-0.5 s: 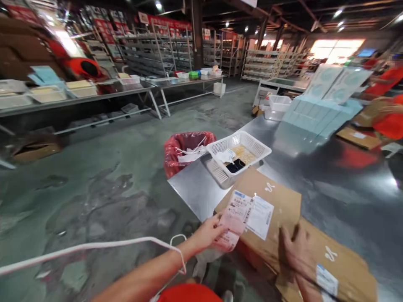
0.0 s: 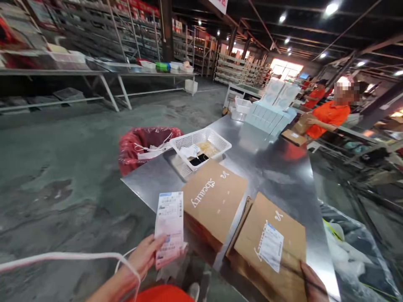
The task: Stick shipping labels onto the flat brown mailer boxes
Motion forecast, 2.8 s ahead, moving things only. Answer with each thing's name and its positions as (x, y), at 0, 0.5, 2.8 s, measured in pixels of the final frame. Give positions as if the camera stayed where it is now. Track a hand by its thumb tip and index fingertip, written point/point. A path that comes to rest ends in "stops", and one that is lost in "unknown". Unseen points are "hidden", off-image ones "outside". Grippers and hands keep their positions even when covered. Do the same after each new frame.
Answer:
strip of shipping labels: (170, 228) hidden (175, 244)
white shipping label: (236, 216) (273, 240) hidden

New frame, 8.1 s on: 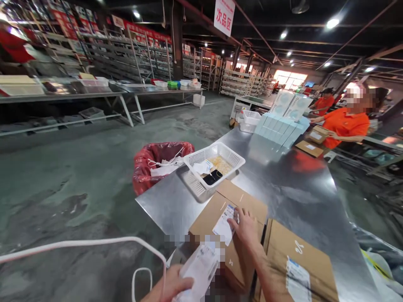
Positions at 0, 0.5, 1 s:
strip of shipping labels: hidden (199, 248) (239, 295)
flat brown mailer box: (230, 228) (230, 228) (298, 291)
white shipping label: (225, 223) (230, 226) (298, 294)
right hand: (234, 220)/(235, 212) (229, 237)/(233, 224) outside/(313, 285)

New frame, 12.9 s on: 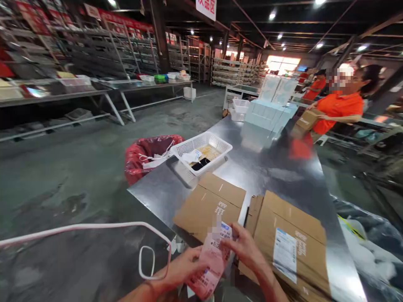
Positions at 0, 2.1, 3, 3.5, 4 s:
strip of shipping labels: (211, 260) (216, 243) (184, 245) (177, 243) (178, 260)
flat brown mailer box: (211, 208) (279, 234) (220, 199) stops
left hand: (210, 260)/(214, 263) (220, 247)/(219, 259) (184, 229)/(184, 230) (172, 247)/(177, 221) (179, 254)/(175, 262)
right hand: (239, 241)/(241, 222) (286, 250)/(294, 237) (180, 256)/(182, 244) (185, 247)/(190, 234) (185, 255)/(187, 256)

